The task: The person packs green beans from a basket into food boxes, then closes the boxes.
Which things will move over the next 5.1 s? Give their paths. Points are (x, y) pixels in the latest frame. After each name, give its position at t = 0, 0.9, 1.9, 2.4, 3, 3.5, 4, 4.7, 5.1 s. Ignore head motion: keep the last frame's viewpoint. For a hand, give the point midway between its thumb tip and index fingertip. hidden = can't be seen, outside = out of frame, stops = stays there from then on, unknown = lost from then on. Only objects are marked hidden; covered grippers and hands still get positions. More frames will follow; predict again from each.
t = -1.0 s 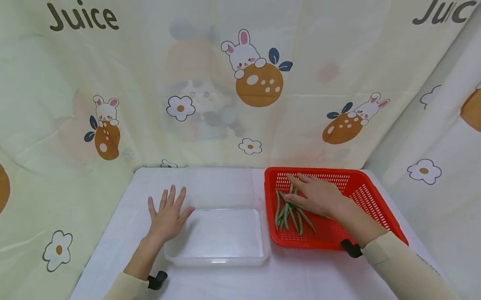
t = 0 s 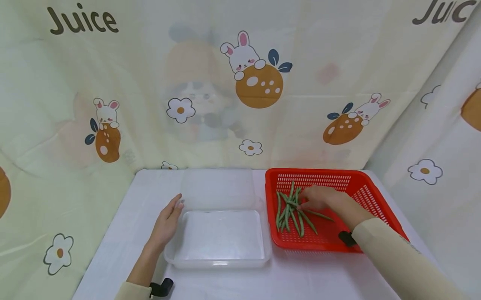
green bean: (313, 212) (314, 212) (265, 183) (243, 185) (214, 201) (202, 216) (198, 228) (193, 232) (191, 231)
right hand: (304, 207) (306, 206) (262, 175) (240, 171) (213, 182) (204, 196) (202, 207) (202, 223) (200, 223)

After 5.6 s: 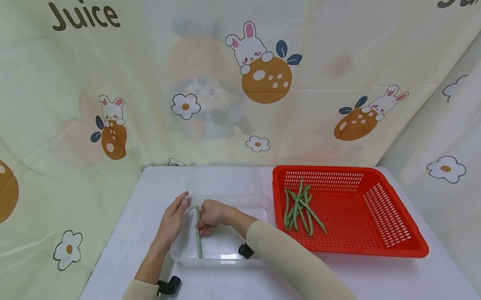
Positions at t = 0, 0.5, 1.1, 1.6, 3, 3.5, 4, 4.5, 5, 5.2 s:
right hand: (208, 226) (212, 223) (209, 203) (226, 187) (266, 174) (280, 173) (292, 181) (301, 187) (300, 188) (300, 183)

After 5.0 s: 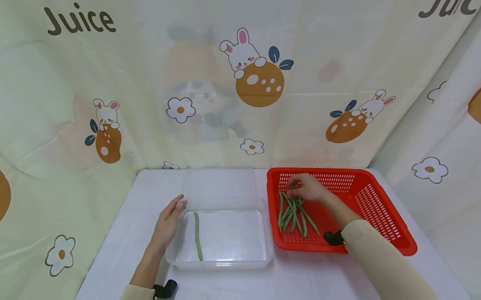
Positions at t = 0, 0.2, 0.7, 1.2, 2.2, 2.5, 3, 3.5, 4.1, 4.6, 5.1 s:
green bean: (291, 204) (292, 203) (290, 198) (290, 197) (285, 185) (286, 184) (278, 178) (266, 178) (249, 180) (238, 184) (230, 185)
right hand: (294, 189) (294, 184) (293, 179) (292, 176) (288, 165) (287, 163) (279, 158) (264, 156) (249, 159) (238, 163) (230, 165)

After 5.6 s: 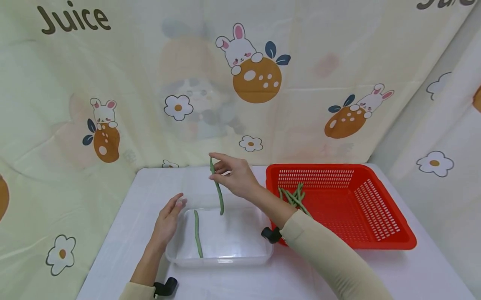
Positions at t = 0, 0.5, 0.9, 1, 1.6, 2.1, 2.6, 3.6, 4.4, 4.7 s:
green bean: (218, 186) (214, 193) (211, 202) (211, 204) (206, 216) (207, 218) (214, 218) (209, 230) stops
right hand: (218, 166) (214, 174) (212, 183) (212, 185) (207, 194) (206, 198) (209, 199) (208, 210) stops

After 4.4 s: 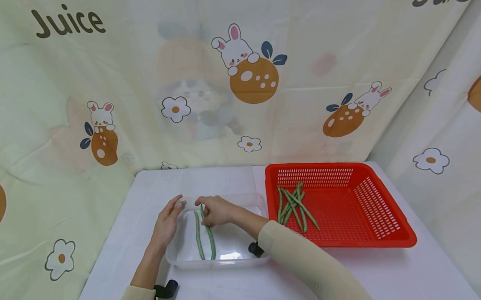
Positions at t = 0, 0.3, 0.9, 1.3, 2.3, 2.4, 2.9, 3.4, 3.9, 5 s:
right hand: (208, 212) (210, 214) (203, 208) (205, 202) (221, 188) (223, 186) (236, 178) (244, 176) (256, 173) (276, 169)

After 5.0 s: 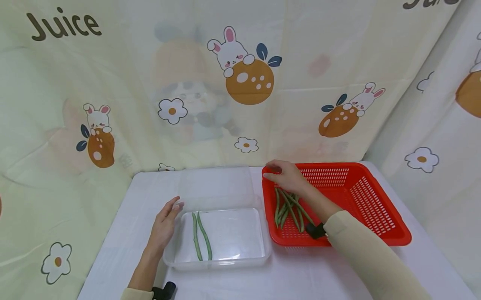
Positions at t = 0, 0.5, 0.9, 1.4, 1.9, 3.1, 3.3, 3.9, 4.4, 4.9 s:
green bean: (291, 210) (291, 210) (291, 210) (291, 210) (291, 210) (290, 209) (290, 207) (286, 202) (278, 193) (272, 186)
right hand: (272, 169) (277, 170) (281, 175) (285, 185) (286, 187) (284, 194) (284, 190) (283, 185) (277, 175) (269, 167)

